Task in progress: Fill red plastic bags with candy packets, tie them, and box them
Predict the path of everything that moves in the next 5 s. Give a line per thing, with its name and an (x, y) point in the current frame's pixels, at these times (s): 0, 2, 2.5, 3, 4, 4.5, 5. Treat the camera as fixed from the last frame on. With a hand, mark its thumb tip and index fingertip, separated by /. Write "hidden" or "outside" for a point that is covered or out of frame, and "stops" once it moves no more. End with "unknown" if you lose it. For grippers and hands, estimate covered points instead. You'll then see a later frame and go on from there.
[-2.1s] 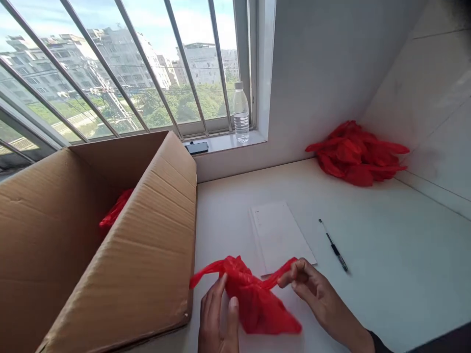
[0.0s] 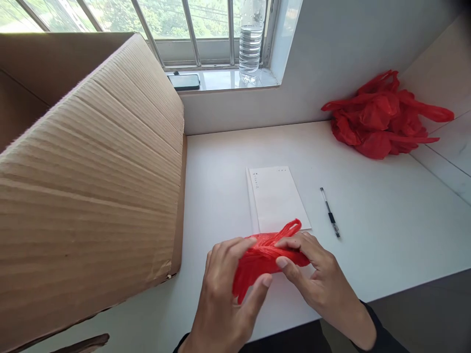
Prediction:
red plastic bag of candy packets: (261, 259) (264, 268) (262, 277) (267, 277) (266, 269) (300, 285) (293, 296)
left hand: (253, 267)/(253, 250) (231, 284)/(234, 293) (224, 276)/(237, 279) (244, 261)/(246, 259) (244, 281)/(243, 255) (258, 285)/(293, 308) (282, 268)/(290, 285)
right hand: (283, 259)/(280, 254) (301, 303)/(285, 324) (287, 275)/(264, 258) (287, 264)/(267, 266) (339, 261)/(320, 232) unknown

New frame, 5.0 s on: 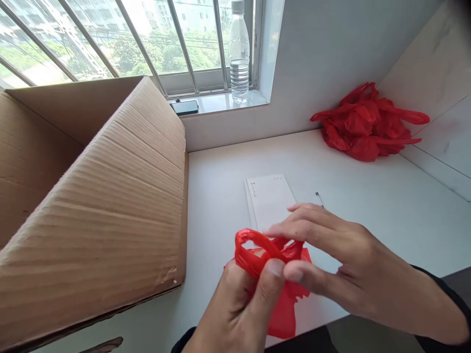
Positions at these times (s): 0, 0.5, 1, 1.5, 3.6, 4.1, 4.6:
red plastic bag of candy packets: (278, 286) (286, 268) (286, 273) (286, 278) hidden (290, 280) (282, 284)
left hand: (270, 265)/(281, 282) (255, 278)/(254, 247) unknown
right hand: (289, 265)/(267, 233) (319, 256)/(310, 249) unknown

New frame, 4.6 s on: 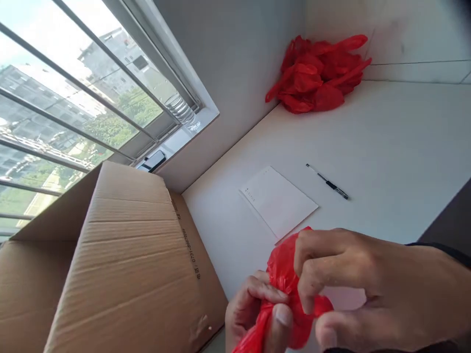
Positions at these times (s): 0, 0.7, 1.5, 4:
red plastic bag of candy packets: (294, 293) (295, 296) (287, 290) outside
right hand: (313, 337)/(302, 316) (283, 266)/(287, 275) (283, 255)/(286, 264) unknown

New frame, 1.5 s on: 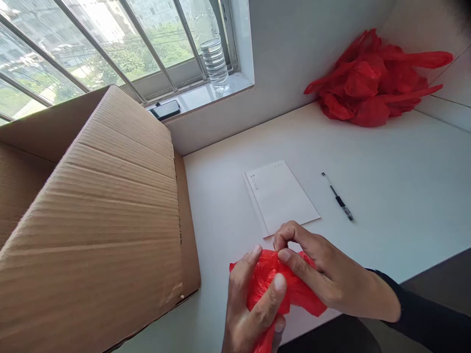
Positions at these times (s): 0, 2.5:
red plastic bag of candy packets: (275, 284) outside
left hand: (274, 317)/(282, 279) outside

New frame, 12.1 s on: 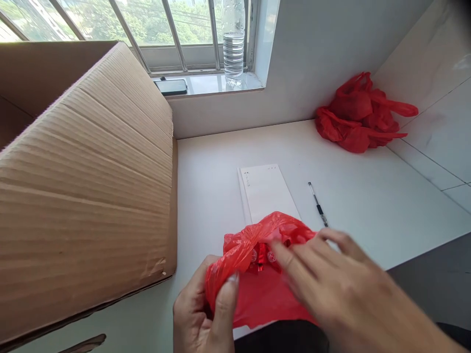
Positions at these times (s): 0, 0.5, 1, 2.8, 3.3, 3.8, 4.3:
red plastic bag of candy packets: (261, 273) (260, 274) (266, 278) (269, 278) (273, 274) stops
left hand: (237, 266)/(240, 281) (219, 275)/(223, 289) (233, 270)/(236, 288) (228, 265)/(235, 281) (233, 266)/(241, 278) (232, 262)/(243, 270) (231, 263)/(241, 282)
right hand: (293, 269)/(271, 256) (265, 273)/(243, 257) unknown

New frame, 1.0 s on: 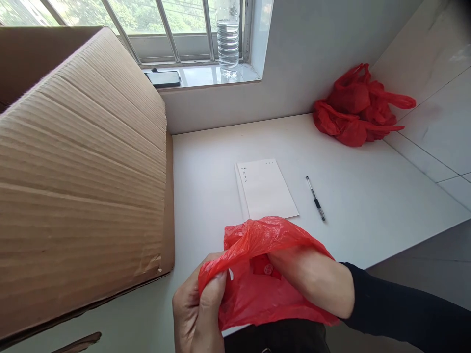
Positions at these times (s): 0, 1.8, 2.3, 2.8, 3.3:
left hand: (229, 265)/(233, 282) (224, 260)/(232, 276) (229, 260)/(239, 273) (229, 257)/(241, 265) (228, 258)/(238, 276)

